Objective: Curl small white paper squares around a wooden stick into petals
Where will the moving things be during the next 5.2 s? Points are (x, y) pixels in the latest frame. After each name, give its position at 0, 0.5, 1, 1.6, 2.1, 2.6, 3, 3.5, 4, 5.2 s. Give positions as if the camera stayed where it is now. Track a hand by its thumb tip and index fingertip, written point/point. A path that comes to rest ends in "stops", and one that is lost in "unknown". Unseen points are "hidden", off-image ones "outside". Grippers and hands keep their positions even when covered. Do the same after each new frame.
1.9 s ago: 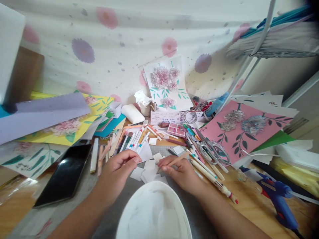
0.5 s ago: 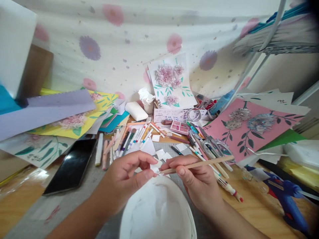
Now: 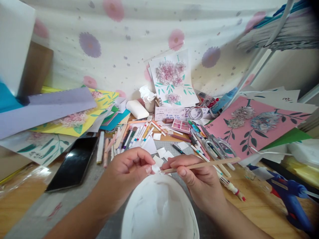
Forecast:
wooden stick: (200, 165) (204, 173) (210, 149) (213, 148) (211, 152) (210, 166) (212, 173) (213, 174) (216, 174) (217, 175)
small white paper square: (156, 169) (157, 170) (168, 162) (172, 161) (169, 168) (156, 181) (158, 183) (158, 184) stops
left hand: (154, 167)/(153, 168) (152, 170)/(155, 167) (148, 176)/(154, 175) (149, 182)/(152, 199) (154, 172)/(155, 169) (160, 174)/(157, 181) (161, 176)/(156, 184) (163, 179)/(158, 186) (165, 180)/(160, 187) (164, 181)/(158, 189)
right hand: (178, 169)/(172, 166) (180, 177)/(174, 173) (193, 147)/(190, 149) (197, 145)/(194, 147) (196, 152)/(193, 153) (190, 171)/(183, 167) (189, 180)/(184, 174) (190, 181)/(184, 175) (191, 180)/(185, 174) (188, 181)/(181, 175)

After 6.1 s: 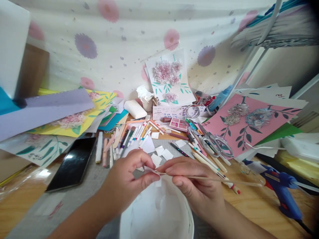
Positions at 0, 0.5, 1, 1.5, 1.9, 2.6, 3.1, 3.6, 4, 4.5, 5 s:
wooden stick: (210, 179) (200, 167) (200, 155) (205, 148) (196, 184) (204, 166) (205, 169) (205, 168) (212, 178) (216, 185) (215, 183)
small white paper square: (157, 175) (157, 176) (157, 168) (159, 176) (150, 173) (156, 182) (156, 185) (156, 185) (156, 184) (159, 183) (158, 177)
left hand: (159, 172)/(152, 172) (151, 169)/(156, 174) (146, 170)/(154, 183) (145, 175)/(151, 190) (146, 164)/(147, 168) (153, 174)/(153, 174) (154, 175)/(153, 181) (153, 176)/(152, 182) (152, 174)/(152, 174) (154, 176)/(151, 175) (156, 173)/(156, 176)
right hand: (174, 181)/(168, 173) (176, 173)/(170, 168) (179, 157)/(174, 156) (184, 145)/(181, 149) (175, 203)/(161, 210) (184, 172)/(176, 169) (184, 176)/(176, 173) (182, 178)/(174, 174) (181, 183)/(174, 176) (174, 188)/(169, 178) (173, 184)/(170, 175)

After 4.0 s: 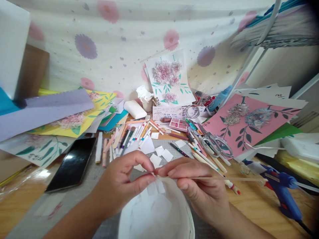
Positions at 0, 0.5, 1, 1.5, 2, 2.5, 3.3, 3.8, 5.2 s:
wooden stick: (211, 179) (215, 186) (214, 184) (200, 168) (197, 165) (203, 151) (201, 161) (181, 149) (192, 155)
small white paper square: (156, 185) (158, 184) (157, 177) (159, 177) (157, 175) (162, 167) hidden hidden hidden
small white paper square: (167, 155) (167, 155) (167, 155) (167, 155) (167, 155) (167, 155) (167, 155) (166, 155) (157, 173)
left hand: (152, 175)/(151, 175) (154, 177)/(150, 175) (156, 173)/(155, 176) (148, 171)/(155, 183) (146, 172)/(154, 184) (149, 176)/(158, 190) (145, 190)/(152, 195) (141, 153)/(145, 160) (152, 174)/(153, 178)
right hand: (180, 184)/(173, 177) (173, 188)/(168, 178) (172, 185)/(169, 176) (174, 175)/(168, 171) (173, 169)/(166, 168) (182, 150)/(179, 152) (184, 172)/(176, 174) (168, 154)/(168, 161) (181, 157)/(175, 162)

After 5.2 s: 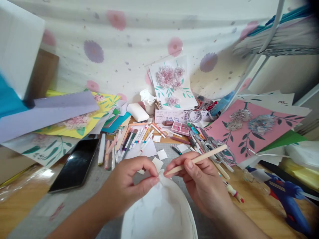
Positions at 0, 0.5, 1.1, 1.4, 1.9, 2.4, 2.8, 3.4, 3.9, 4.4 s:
wooden stick: (196, 160) (206, 170) (206, 172) (210, 174) (212, 176) (213, 175) (213, 174) (219, 186) (216, 186) (219, 194)
small white paper square: (161, 177) (159, 177) (153, 169) (158, 175) (158, 177) (160, 182) (160, 183) (160, 181) (158, 176) (157, 176)
left hand: (156, 177)/(156, 182) (155, 173)/(152, 176) (154, 171)/(154, 177) (154, 175)/(156, 180) (157, 175)/(159, 181) (159, 180)/(164, 185) (160, 180)/(163, 187) (159, 181)/(160, 186) (154, 175)/(150, 173) (157, 178)/(152, 187)
right hand: (185, 162)/(179, 167) (186, 174)/(181, 171) (181, 175)/(174, 173) (187, 180)/(179, 175) (185, 180)/(178, 178) (189, 181)/(182, 176) (187, 181)/(179, 177) (185, 189)/(178, 180) (180, 185)/(175, 177) (177, 193)/(170, 182)

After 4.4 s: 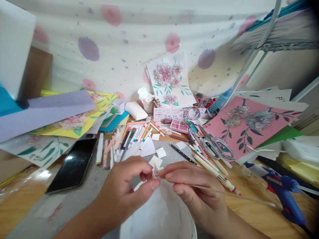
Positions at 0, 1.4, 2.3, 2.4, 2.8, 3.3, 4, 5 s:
wooden stick: (217, 191) (200, 175) (216, 179) (216, 178) (215, 179) (214, 177) (210, 188) (212, 167)
small white paper square: (155, 174) (149, 171) (153, 177) (153, 177) (153, 176) (155, 176) (155, 176) (160, 175)
left hand: (155, 176)/(151, 185) (150, 174)/(149, 186) (157, 178)/(158, 183) (156, 177)/(158, 183) (156, 179)/(156, 183) (155, 177)/(152, 171) (148, 173)/(149, 183) (150, 173)/(152, 184)
right hand: (176, 190)/(168, 180) (183, 194)/(171, 195) (187, 188)/(179, 177) (187, 187)/(178, 178) (185, 187)/(177, 177) (183, 183)/(177, 176) (175, 189)/(167, 181) (186, 170)/(179, 165)

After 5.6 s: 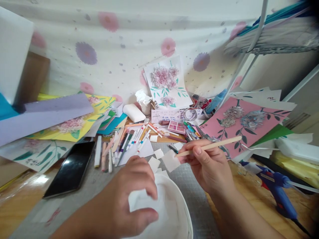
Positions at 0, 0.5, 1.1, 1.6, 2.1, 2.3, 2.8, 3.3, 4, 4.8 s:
wooden stick: (209, 146) (200, 168) (201, 167) (202, 166) (201, 169) (202, 171) (191, 164) (198, 152) (194, 156) (168, 157)
small white paper square: (171, 161) (155, 177) (156, 180) (156, 180) (156, 179) (156, 176) (159, 183) (159, 168) hidden hidden
left hand: (153, 200)/(153, 201) (155, 177)/(152, 182) (154, 177)/(152, 185) (153, 177)/(152, 185) (153, 176)/(152, 182) (152, 176)/(153, 177) (150, 177)/(157, 185) (147, 180)/(154, 193) (147, 168)/(150, 172) (142, 153)/(144, 154)
right hand: (194, 148)/(190, 149) (175, 176)/(168, 174) (180, 174)/(173, 171) (180, 174)/(173, 172) (176, 177)/(167, 176) (174, 178)/(166, 178) (173, 173)/(166, 175) (178, 156)/(173, 159) (180, 164)/(173, 167) (155, 160)/(152, 166)

